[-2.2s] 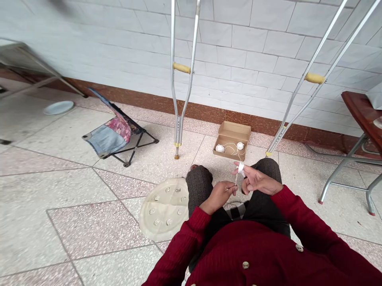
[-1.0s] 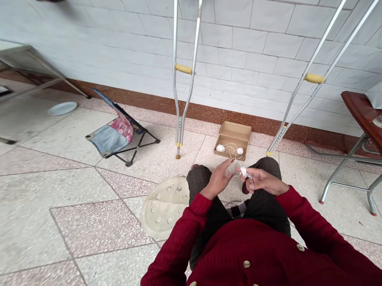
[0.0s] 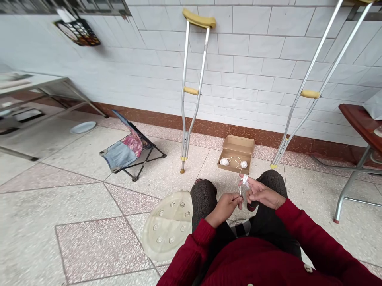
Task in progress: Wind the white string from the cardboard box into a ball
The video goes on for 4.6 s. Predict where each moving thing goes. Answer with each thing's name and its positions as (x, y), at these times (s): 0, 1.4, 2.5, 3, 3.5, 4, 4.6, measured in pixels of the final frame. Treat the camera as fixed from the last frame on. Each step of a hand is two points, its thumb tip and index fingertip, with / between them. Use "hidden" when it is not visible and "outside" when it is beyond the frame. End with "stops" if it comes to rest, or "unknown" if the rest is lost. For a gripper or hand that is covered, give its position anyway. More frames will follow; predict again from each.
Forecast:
white string ball: (245, 180) (239, 208) (236, 207) (242, 180) (246, 182) (245, 180) (245, 177)
left hand: (243, 198)/(241, 210) (241, 207)/(242, 211) (241, 206)/(241, 212) (240, 182)/(241, 180) (244, 181)/(244, 179) (243, 179)/(244, 180) (246, 180)/(247, 187)
right hand: (250, 200)/(241, 178) (239, 207)/(237, 215) (239, 203)/(240, 208) (248, 182)/(246, 179) (245, 189)/(246, 165) (248, 182)/(245, 177) (248, 177)/(248, 177)

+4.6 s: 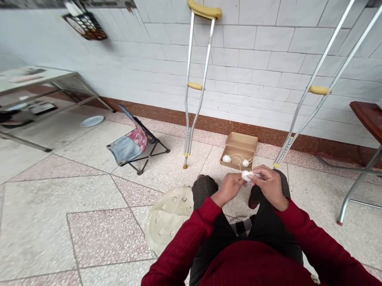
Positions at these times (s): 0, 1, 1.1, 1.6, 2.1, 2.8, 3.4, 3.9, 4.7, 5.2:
white string ball: (247, 176) (245, 199) (250, 186) (247, 185) (246, 185) (254, 168) (247, 179) (244, 195) (243, 200) (247, 182)
left hand: (247, 179)/(248, 186) (244, 190)/(245, 198) (250, 196)/(249, 206) (248, 199)/(247, 209) (247, 199)/(245, 210) (246, 204)/(243, 218) (250, 205)/(246, 215) (243, 191)/(244, 201) (240, 193)/(243, 198) (244, 206)/(241, 214)
right hand: (250, 175)/(250, 176) (249, 196)/(249, 195) (254, 185)/(253, 185) (251, 186)/(252, 186) (250, 185)/(250, 185) (255, 170)/(256, 170) (251, 182)/(252, 182) (247, 197)/(245, 189) (247, 204)/(245, 199) (251, 187)/(250, 184)

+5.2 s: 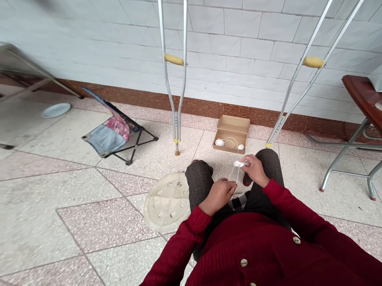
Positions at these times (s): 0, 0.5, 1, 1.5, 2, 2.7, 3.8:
white string ball: (239, 164) (241, 162) (233, 191) (231, 202) (234, 196) (237, 183) (236, 191)
left hand: (237, 185)/(234, 193) (243, 184)/(240, 194) (233, 183)/(232, 191) (233, 194)/(230, 202) (235, 191)/(234, 201) (237, 199)/(231, 207) (231, 197)/(229, 204)
right hand: (243, 168)/(242, 165) (242, 168)/(244, 164) (237, 195)/(237, 188) (235, 206)/(228, 200) (236, 198)/(232, 194) (237, 185)/(236, 183) (239, 191)/(237, 189)

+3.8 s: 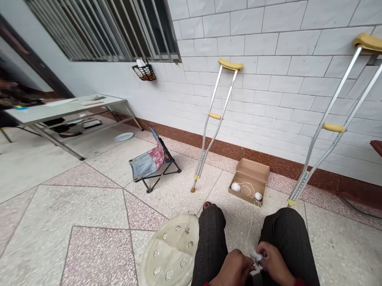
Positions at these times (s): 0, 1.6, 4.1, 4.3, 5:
white string ball: (257, 258) (257, 242) (253, 264) (256, 263) (263, 221)
left hand: (250, 266)/(247, 277) (249, 250)/(248, 262) unknown
right hand: (260, 259)/(258, 256) (259, 251)/(258, 246) (261, 272)/(258, 262) (265, 273)/(261, 264) (267, 232)/(265, 228)

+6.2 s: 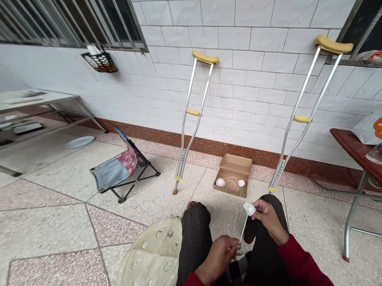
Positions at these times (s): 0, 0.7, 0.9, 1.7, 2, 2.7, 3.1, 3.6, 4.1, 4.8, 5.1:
white string ball: (249, 209) (238, 221) (245, 214) (242, 204) (238, 218) (243, 221) (243, 217) (240, 235) (233, 245) (240, 222) (240, 237)
left hand: (241, 244)/(236, 260) (238, 238)/(234, 251) (233, 241)/(230, 255) (245, 219)/(249, 215) (233, 238)/(229, 251) (234, 238)/(233, 247) (238, 238)/(238, 250) (234, 231)/(232, 244) (231, 233)/(231, 242) (234, 246)/(231, 258) (235, 230)/(233, 243)
right hand: (250, 213)/(252, 211) (243, 221)/(243, 219) (245, 220)/(245, 219) (243, 208)/(243, 206) (244, 222)/(241, 219) (247, 225)/(245, 223) (243, 222)/(245, 220) (239, 241)/(242, 236) (235, 248)/(234, 240) (241, 228)/(241, 224) (240, 246)/(240, 238)

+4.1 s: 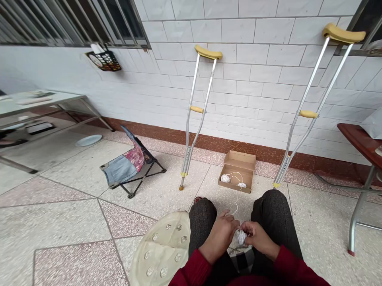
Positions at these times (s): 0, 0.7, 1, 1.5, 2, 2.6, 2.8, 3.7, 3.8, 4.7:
white string ball: (240, 237) (246, 215) (247, 230) (241, 240) (247, 222) (246, 231) (246, 237) (247, 228) (245, 229) (249, 212)
left hand: (238, 226)/(238, 234) (241, 238)/(238, 249) (242, 222)/(240, 235) (239, 224)/(237, 234) (243, 233)/(241, 242) (242, 232)/(240, 241) (241, 225)/(240, 236) (244, 222)/(246, 233) (244, 224)/(247, 235) (241, 234)/(237, 245)
right hand: (242, 240)/(241, 232) (248, 221)/(247, 217) (247, 238)/(247, 231) (245, 244)/(244, 236) (247, 227)/(250, 224) (246, 235)/(248, 229) (246, 245)/(247, 236) (247, 235)/(248, 228) (245, 234)/(243, 223) (249, 220)/(247, 214)

